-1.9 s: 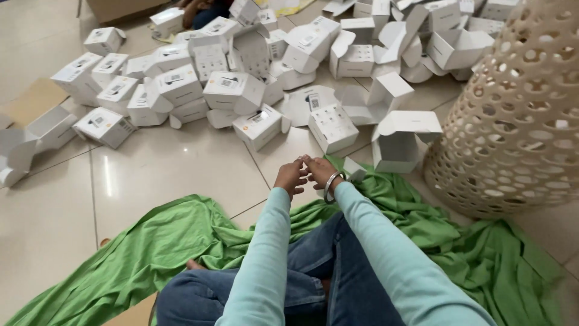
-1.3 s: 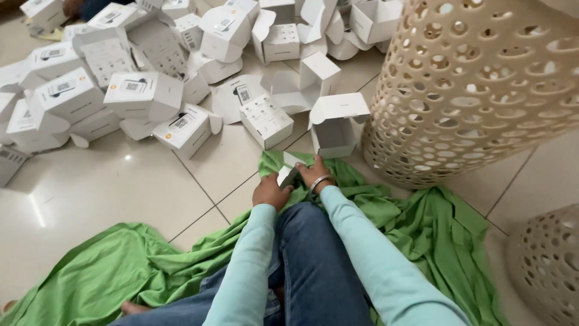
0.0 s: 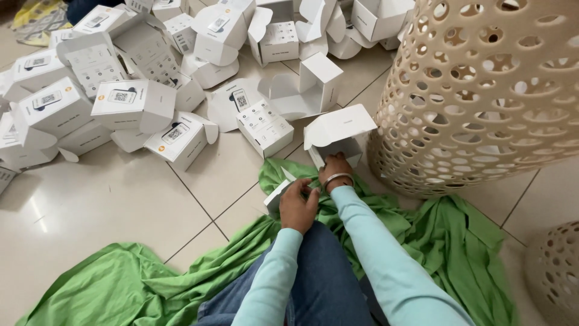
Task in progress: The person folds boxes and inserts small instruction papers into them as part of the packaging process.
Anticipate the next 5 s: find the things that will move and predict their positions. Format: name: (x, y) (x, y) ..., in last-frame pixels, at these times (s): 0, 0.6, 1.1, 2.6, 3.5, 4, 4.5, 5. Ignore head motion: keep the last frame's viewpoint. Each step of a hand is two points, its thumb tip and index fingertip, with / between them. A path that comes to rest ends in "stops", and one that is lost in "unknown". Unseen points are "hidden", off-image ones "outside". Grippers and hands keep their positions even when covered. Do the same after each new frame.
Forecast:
white product box with hinged lid: (337, 138) (153, 210) (154, 258) (143, 261) stops
white cardboard insert with side flaps: (280, 193) (290, 177) stops
left hand: (317, 190)/(309, 181) (149, 229)/(89, 225) (147, 254)/(110, 247) (81, 281)/(93, 279) outside outside outside outside
right hand: (321, 167)/(329, 163) (210, 231)/(212, 224) (219, 237)/(211, 241) (126, 268)/(129, 249) outside outside outside outside

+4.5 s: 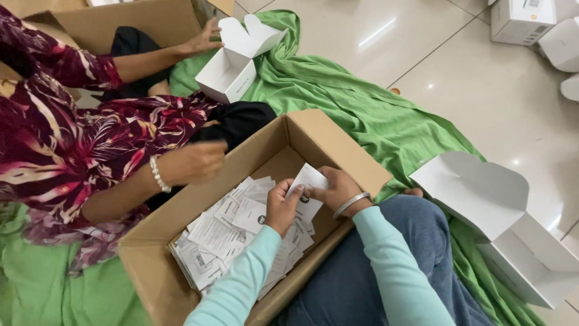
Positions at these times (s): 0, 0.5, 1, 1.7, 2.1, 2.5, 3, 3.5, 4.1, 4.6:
bunch of Jio instruction papers: (308, 184) (312, 186) (309, 172) (323, 148) (316, 153) (318, 156) (316, 161) (310, 163) (310, 167) (309, 178)
left hand: (302, 186)/(304, 187) (266, 210)/(266, 196) (288, 183)/(286, 179) (312, 172)/(318, 166) (314, 164)/(322, 164) (308, 222)/(301, 193) (307, 196)/(306, 191) (307, 215)/(304, 196) (262, 191)/(246, 178) (292, 219)/(285, 206)
right hand: (307, 194)/(313, 179) (319, 178)/(317, 175) (323, 164)/(322, 159) (347, 155)/(344, 143) (338, 159)/(345, 145) (328, 166)/(327, 160) (327, 171)/(325, 165) (322, 173)/(321, 169) (323, 176)/(321, 170) (324, 182)/(323, 175)

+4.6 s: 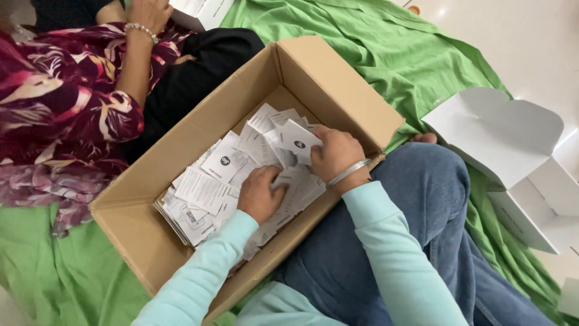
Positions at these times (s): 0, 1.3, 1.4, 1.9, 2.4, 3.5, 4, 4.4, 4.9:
bunch of Jio instruction papers: (299, 143) (302, 149) (298, 146) (299, 144) (300, 146) (357, 137) outside outside outside
small white sachet: hidden hidden hidden hidden hidden (316, 144) outside outside outside
left hand: (282, 188)/(274, 174) (290, 175)/(275, 163) (282, 190)/(277, 176) (273, 183)/(264, 177) (266, 194)/(240, 156) (316, 143)/(313, 137) outside outside outside
right hand: (315, 147)/(315, 138) (319, 155)/(320, 145) (316, 152)/(318, 140) (316, 151)/(316, 141) (316, 151)/(317, 141) (366, 150)/(360, 137) outside outside outside

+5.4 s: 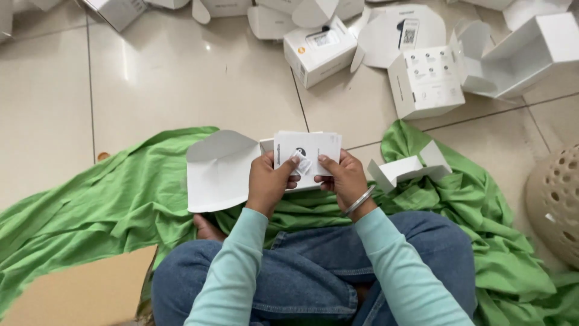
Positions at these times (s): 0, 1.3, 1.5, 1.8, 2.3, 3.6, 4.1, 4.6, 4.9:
bunch of Jio instruction papers: (308, 158) (297, 169) (295, 165) (291, 162) (295, 157) hidden (304, 177) stops
small white sachet: (300, 163) (290, 177) (290, 173) hidden hidden hidden hidden hidden hidden
left hand: (296, 156)/(297, 159) (288, 172)/(281, 173) (287, 171)/(280, 172) (287, 174)/(268, 159) (292, 170)/(268, 148) (342, 125)/(334, 138) (474, 140)/(452, 145) (417, 181)/(411, 162) (455, 195)/(464, 168)
right hand: (322, 156)/(320, 155) (317, 165)/(318, 157) (317, 161)/(318, 151) (311, 163)/(314, 154) (298, 166)/(315, 146) (402, 149)/(420, 130) (486, 159)/(500, 144) (428, 177)/(454, 150) (454, 160)/(501, 138)

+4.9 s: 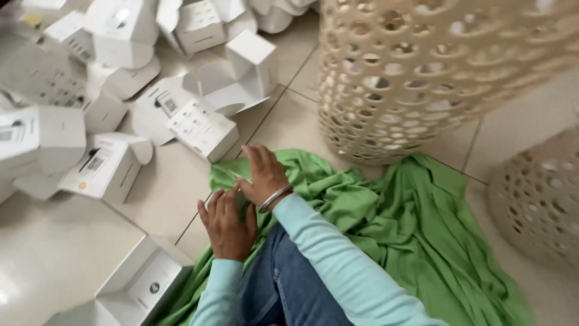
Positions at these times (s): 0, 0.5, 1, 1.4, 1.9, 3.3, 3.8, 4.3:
beige perforated plastic basket: (541, 199) (541, 199) outside outside outside hidden hidden hidden
left hand: (252, 207)/(237, 189) (486, 209)/(504, 178) unknown
right hand: (242, 180)/(250, 145) (545, 232)/outside outside outside outside/(569, 223) outside unknown

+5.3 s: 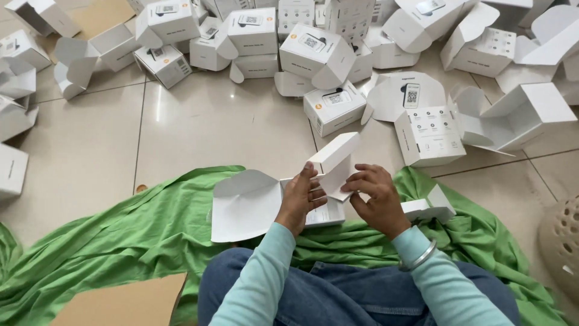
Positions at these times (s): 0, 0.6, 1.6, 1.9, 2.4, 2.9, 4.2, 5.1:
white product box with hinged lid: (274, 206) (274, 206) (274, 206) (274, 206) (274, 206) (274, 206) (300, 202) (307, 198)
white folded cardboard insert: (334, 165) (328, 192) (317, 173) (312, 178) (320, 197) (315, 193) (324, 194) (324, 194)
white cardboard insert with side flaps: (427, 207) (427, 207) (427, 207) (427, 207) (427, 207) (427, 207) (427, 207) (383, 193)
left hand: (307, 164)/(318, 172) (335, 183)/(335, 187) (303, 182)/(310, 182) (298, 182)/(308, 184) (306, 181)/(313, 197) (307, 198)/(293, 190) (308, 193)/(295, 181) (366, 196)/(366, 192)
right hand: (352, 194)/(345, 191) (338, 216)/(341, 170) (323, 187)/(338, 156) (318, 181)/(339, 157) (316, 208)/(341, 178) (310, 209)/(337, 179) (354, 191)/(355, 186) (374, 229)/(408, 164)

